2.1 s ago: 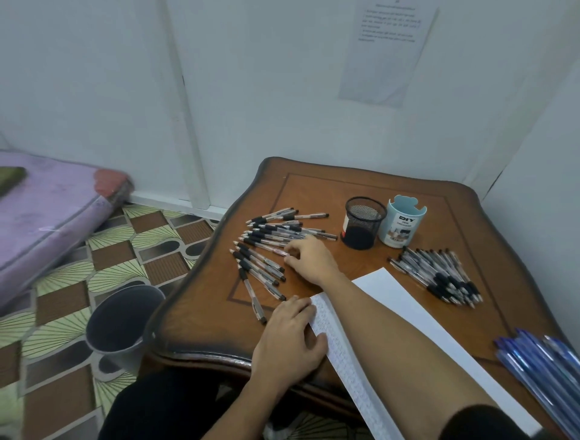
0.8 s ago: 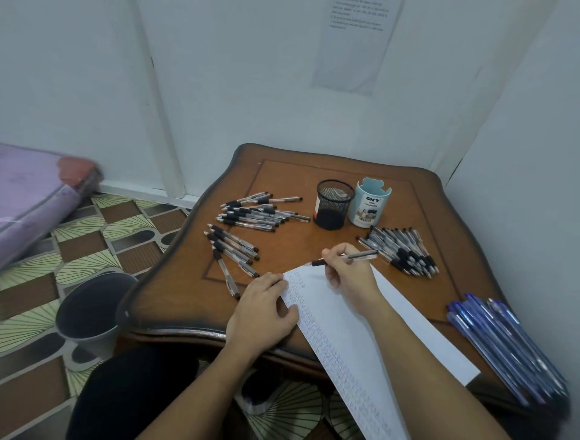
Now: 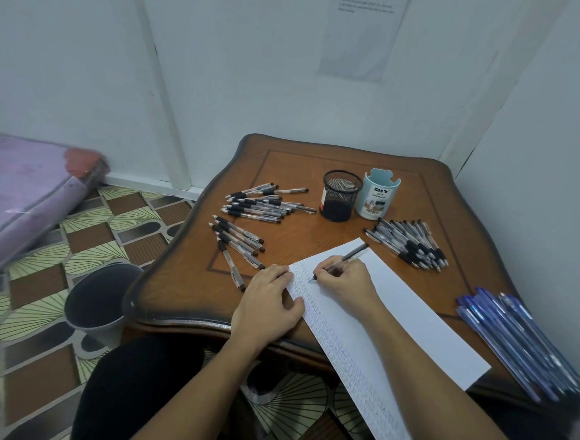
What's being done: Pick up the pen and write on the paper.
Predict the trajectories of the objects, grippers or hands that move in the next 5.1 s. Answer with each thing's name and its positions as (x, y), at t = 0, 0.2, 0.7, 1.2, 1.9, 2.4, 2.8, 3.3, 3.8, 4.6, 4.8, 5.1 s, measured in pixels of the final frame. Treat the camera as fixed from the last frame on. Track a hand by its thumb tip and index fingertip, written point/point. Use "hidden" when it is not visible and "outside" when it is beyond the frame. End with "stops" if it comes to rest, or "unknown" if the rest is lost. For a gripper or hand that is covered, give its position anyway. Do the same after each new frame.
clear pen with black grip: (340, 262) (341, 260) (341, 262) (342, 262) (350, 256) (349, 245) (353, 240) (422, 212) (431, 237) hidden hidden hidden
clear pen with black grip: (241, 230) (241, 230) (241, 230) (241, 230) (241, 230) (241, 230) (241, 230) (241, 230) (241, 230) (241, 228) (263, 217) (359, 218)
right hand: (318, 271)/(314, 277) (320, 272)/(315, 277) (318, 270)/(314, 275) (319, 270)/(315, 275) (326, 261)/(320, 266) (334, 249)/(356, 223) (345, 245)/(351, 225) (425, 221)/(425, 213) (433, 225)/(431, 225) (258, 232)/(258, 235) (287, 213)/(287, 213) (370, 194)/(364, 180)

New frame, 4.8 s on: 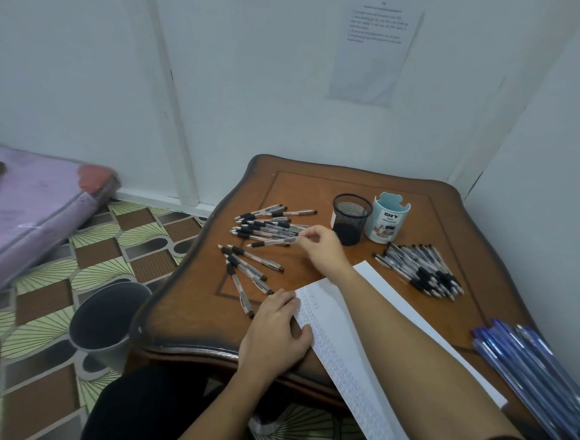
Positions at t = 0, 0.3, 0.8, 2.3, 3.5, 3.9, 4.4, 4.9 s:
clear pen with black grip: (274, 241) (372, 245) (373, 269) (353, 293) stops
right hand: (297, 237)/(298, 237) (381, 220)/(375, 207) (391, 237)/(364, 240) (327, 303)/(322, 309) stops

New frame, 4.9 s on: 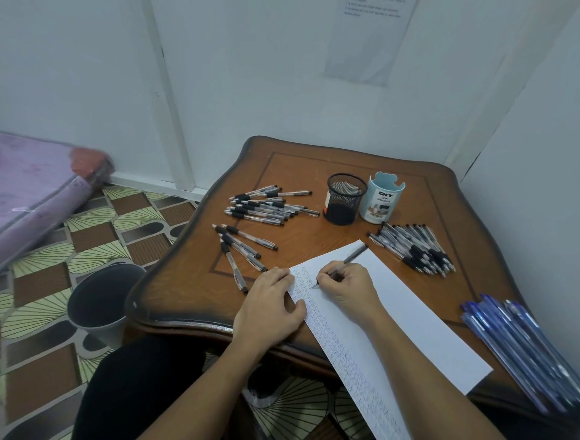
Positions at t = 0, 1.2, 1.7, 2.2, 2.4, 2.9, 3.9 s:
clear pen with black grip: (342, 265) (354, 249) (353, 250) (354, 252) (355, 248) (356, 246) (427, 246)
right hand: (320, 277)/(315, 283) (339, 254)/(344, 240) (342, 259)/(367, 230) (345, 261)/(364, 232) (344, 257)/(363, 231) (343, 255)/(354, 229) (434, 250)/(424, 241)

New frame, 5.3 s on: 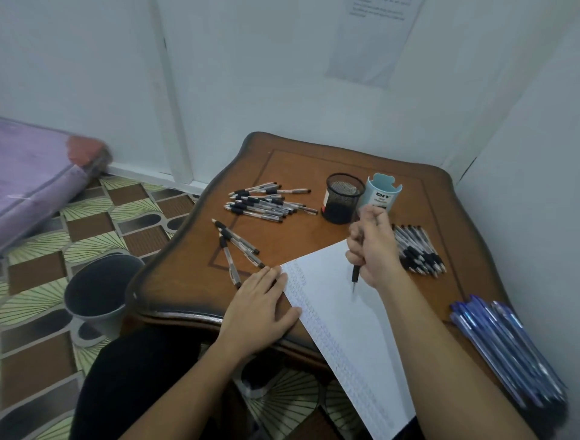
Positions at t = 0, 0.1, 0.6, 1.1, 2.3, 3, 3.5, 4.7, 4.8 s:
clear pen with black grip: (360, 252) (362, 256) (355, 265) (362, 287) (363, 291) (359, 292) (361, 291) (371, 268) (372, 267)
left hand: (301, 306)/(286, 270) (301, 306)/(287, 268) (299, 309)/(296, 278) (310, 321)/(303, 290) stops
right hand: (361, 205)/(360, 212) (353, 216)/(359, 226) (343, 252)/(337, 264) (337, 286)/(335, 292) (336, 290)/(348, 305) (334, 294)/(350, 307) (335, 293)/(350, 306) (356, 268)/(360, 246) (358, 267)/(364, 253)

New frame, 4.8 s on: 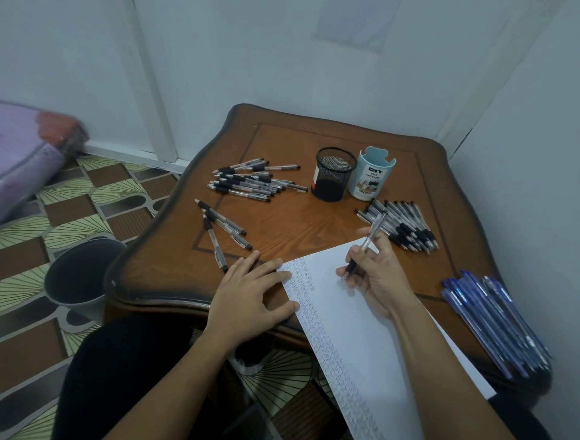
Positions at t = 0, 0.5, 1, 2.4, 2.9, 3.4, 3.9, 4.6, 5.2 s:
clear pen with black grip: (363, 247) (393, 201) (413, 221) hidden hidden hidden hidden hidden hidden
clear pen with black grip: (222, 218) (222, 218) (222, 218) (351, 231) (330, 241) (337, 261) (333, 251) (328, 254) (324, 257)
left hand: (299, 302)/(291, 272) (297, 300)/(285, 272) (294, 297)/(282, 272) (283, 294)/(271, 272) (283, 294)/(271, 272) (282, 292)/(272, 265) (200, 238)/(187, 217) (210, 256)/(201, 227) (209, 255)/(201, 227)
right hand: (349, 247)/(355, 231) (393, 212)/(397, 209) (409, 216)/(410, 218) (354, 181)/(349, 184) (329, 230)/(313, 238) (306, 264)/(301, 262) (306, 250)/(308, 256) (302, 260)/(322, 271) (301, 261)/(319, 270)

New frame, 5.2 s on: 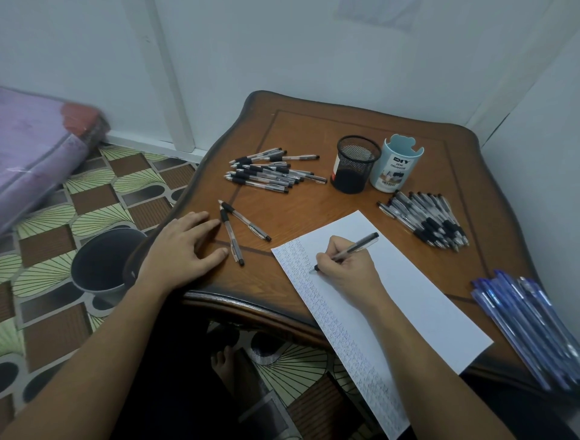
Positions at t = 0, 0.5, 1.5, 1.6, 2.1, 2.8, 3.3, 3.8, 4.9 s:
clear pen with black grip: (345, 253) (350, 252) (350, 252) (352, 250) (367, 233) (348, 239) (353, 232) (346, 225) hidden
right hand: (320, 256)/(340, 267) (322, 255)/(342, 268) (323, 254)/(342, 267) (324, 254)/(342, 267) (346, 223)/(345, 231) (350, 221)/(348, 207) (359, 212)/(344, 212) (346, 221)/(345, 213) (255, 228)/(263, 226)

